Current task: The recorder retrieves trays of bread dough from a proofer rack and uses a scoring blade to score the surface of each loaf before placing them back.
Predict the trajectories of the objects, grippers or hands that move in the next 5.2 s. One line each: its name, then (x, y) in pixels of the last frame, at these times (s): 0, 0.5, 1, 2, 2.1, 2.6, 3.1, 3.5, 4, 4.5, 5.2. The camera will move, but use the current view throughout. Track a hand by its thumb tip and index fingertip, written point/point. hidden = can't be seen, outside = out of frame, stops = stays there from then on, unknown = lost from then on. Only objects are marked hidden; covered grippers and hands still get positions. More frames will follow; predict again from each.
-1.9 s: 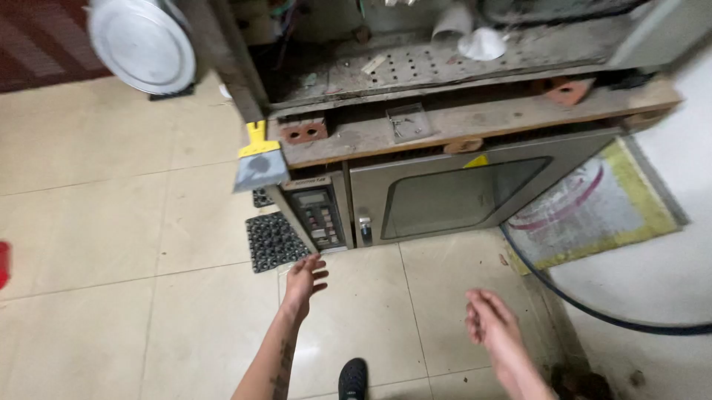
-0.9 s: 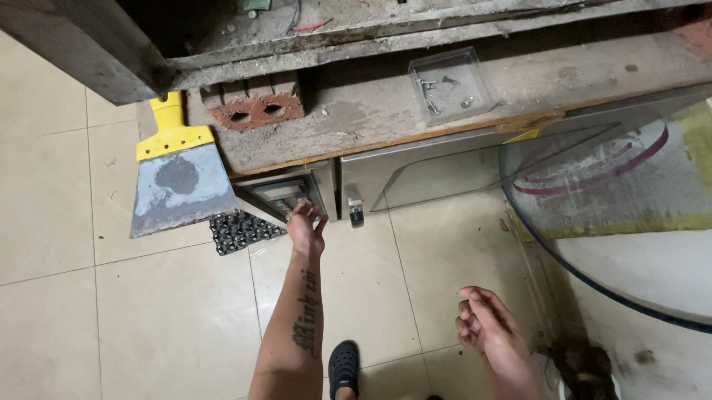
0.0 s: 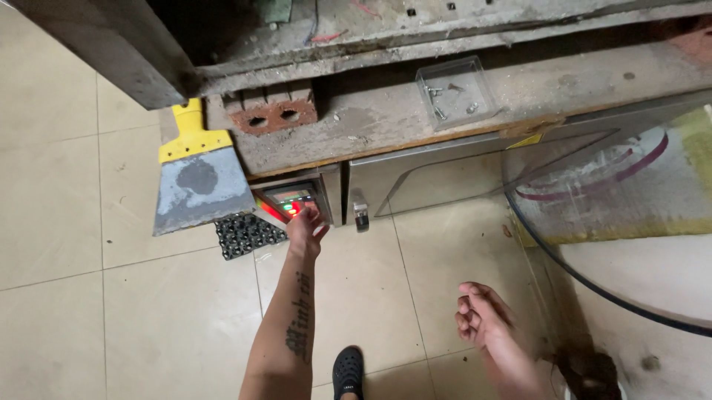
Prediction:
left hand: (307, 208)/(313, 211) (276, 228)/(283, 219) (268, 223)/(278, 213) (263, 222)/(275, 210) (265, 222)/(274, 210) (266, 220)/(278, 210) (270, 219)/(278, 206) (278, 226)/(291, 221) unknown
right hand: (472, 297)/(464, 289) (467, 297)/(451, 293) (458, 305)/(445, 301) (450, 307)/(438, 299) (451, 306)/(438, 298) (451, 306)/(438, 298) (451, 309)/(437, 301) (457, 311)/(445, 305) outside/(554, 371) unknown

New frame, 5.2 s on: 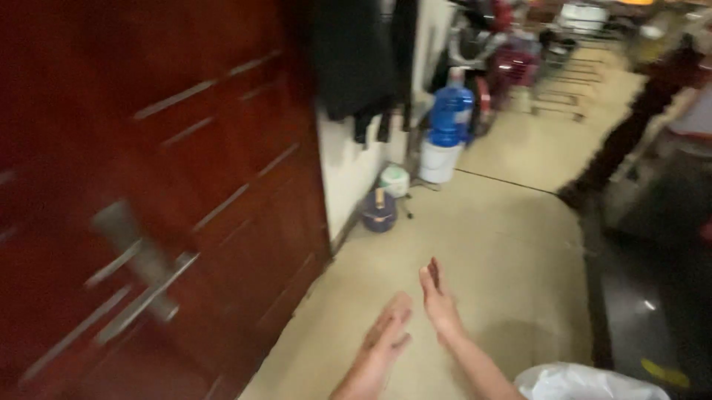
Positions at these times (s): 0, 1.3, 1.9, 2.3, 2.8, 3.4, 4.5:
left hand: (398, 310)/(400, 292) (457, 79)/(461, 84) (537, 26)/(536, 31) (546, 27)/(545, 31) (640, 3)/(636, 8) (684, 18)/(683, 22) outside
right hand: (426, 268)/(434, 257) (595, 81)/(591, 85) (625, 43)/(620, 47) (637, 18)/(633, 22) (706, 28)/(701, 30) outside outside

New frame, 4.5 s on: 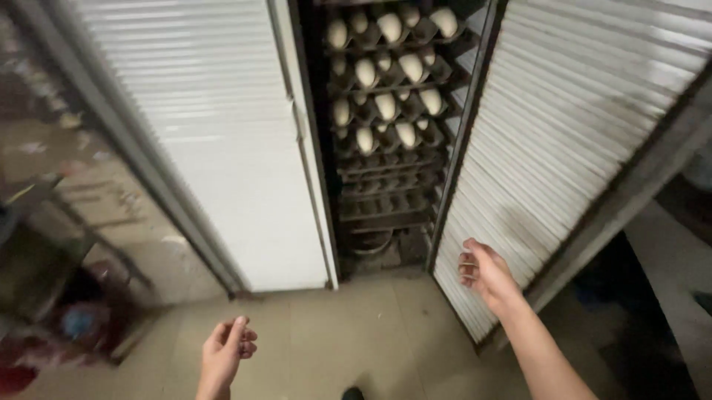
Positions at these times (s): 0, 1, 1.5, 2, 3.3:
perforated metal baguette tray with dough loaves: (386, 137) (386, 137) (388, 142) (389, 143) (392, 163)
left hand: (242, 320)/(251, 326) (359, 144)/(357, 157) (357, 139)/(347, 161) (359, 151)/(355, 167) (326, 183)/(330, 204)
right hand: (471, 243)/(463, 247) (420, 135)/(422, 149) (419, 138)/(422, 153) (423, 148)/(422, 166) (481, 207)/(465, 222)

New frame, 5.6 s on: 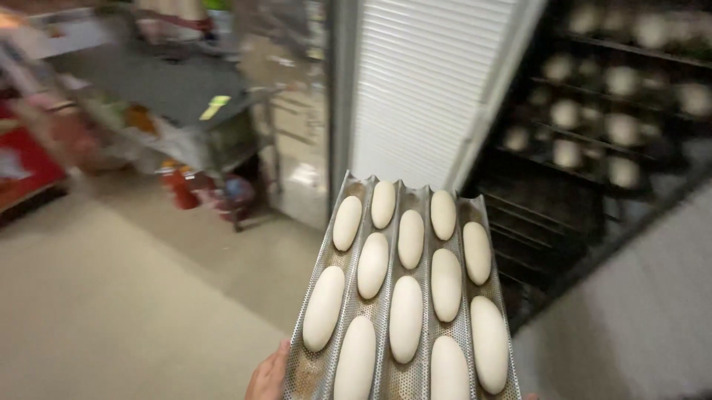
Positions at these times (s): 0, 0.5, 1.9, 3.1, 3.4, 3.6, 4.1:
perforated metal baguette tray with dough loaves: (406, 306) (222, 264) (126, 123) (171, 100) (178, 96) stops
left hand: (284, 344)/(294, 353) (50, 343)/(79, 348) (14, 111)/(31, 132) (103, 87)/(109, 104) (102, 91)/(101, 106) (84, 84)/(90, 93) (49, 5)/(54, 5)

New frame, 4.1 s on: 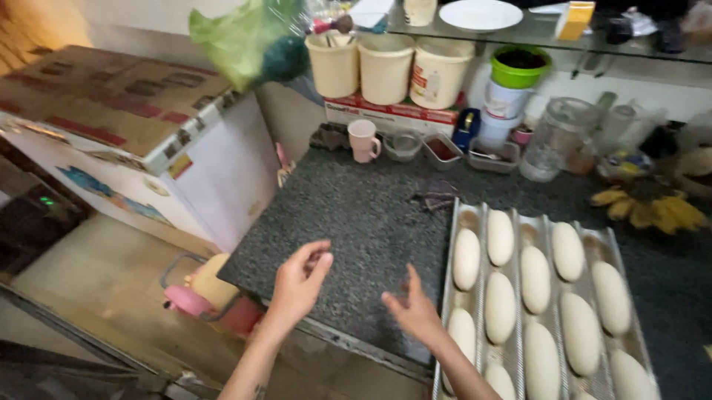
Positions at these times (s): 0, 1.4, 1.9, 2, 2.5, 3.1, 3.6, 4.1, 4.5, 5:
small paper cup: (419, 11) outside (328, 191) (313, 217) (296, 235) (311, 244) stops
left hand: (327, 260)/(326, 247) (413, 12)/(414, 8) (316, 205)/(321, 208) (300, 228)/(306, 231) (279, 243)/(289, 241) (301, 245)/(301, 250) (306, 243)/(304, 249) (310, 250)/(310, 249) (311, 247)/(311, 249) (305, 246)/(309, 247)

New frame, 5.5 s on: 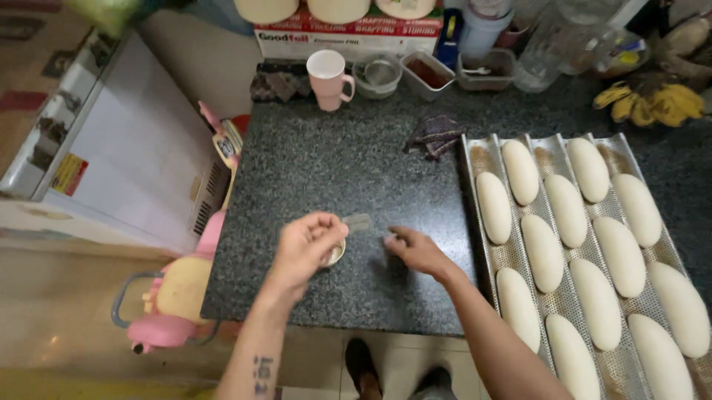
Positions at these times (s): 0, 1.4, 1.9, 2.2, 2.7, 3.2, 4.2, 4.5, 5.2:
razor scoring blade: (356, 222) outside outside outside outside (660, 258) hidden hidden (539, 257)
left hand: (345, 228)/(342, 226) outside outside outside outside (664, 271)/(654, 276) (512, 177)/(507, 179) (510, 178)/(506, 178) (542, 270)/(537, 270)
right hand: (388, 241)/(390, 229) outside outside outside outside (683, 229)/(681, 219) (654, 248)/(666, 228) stops

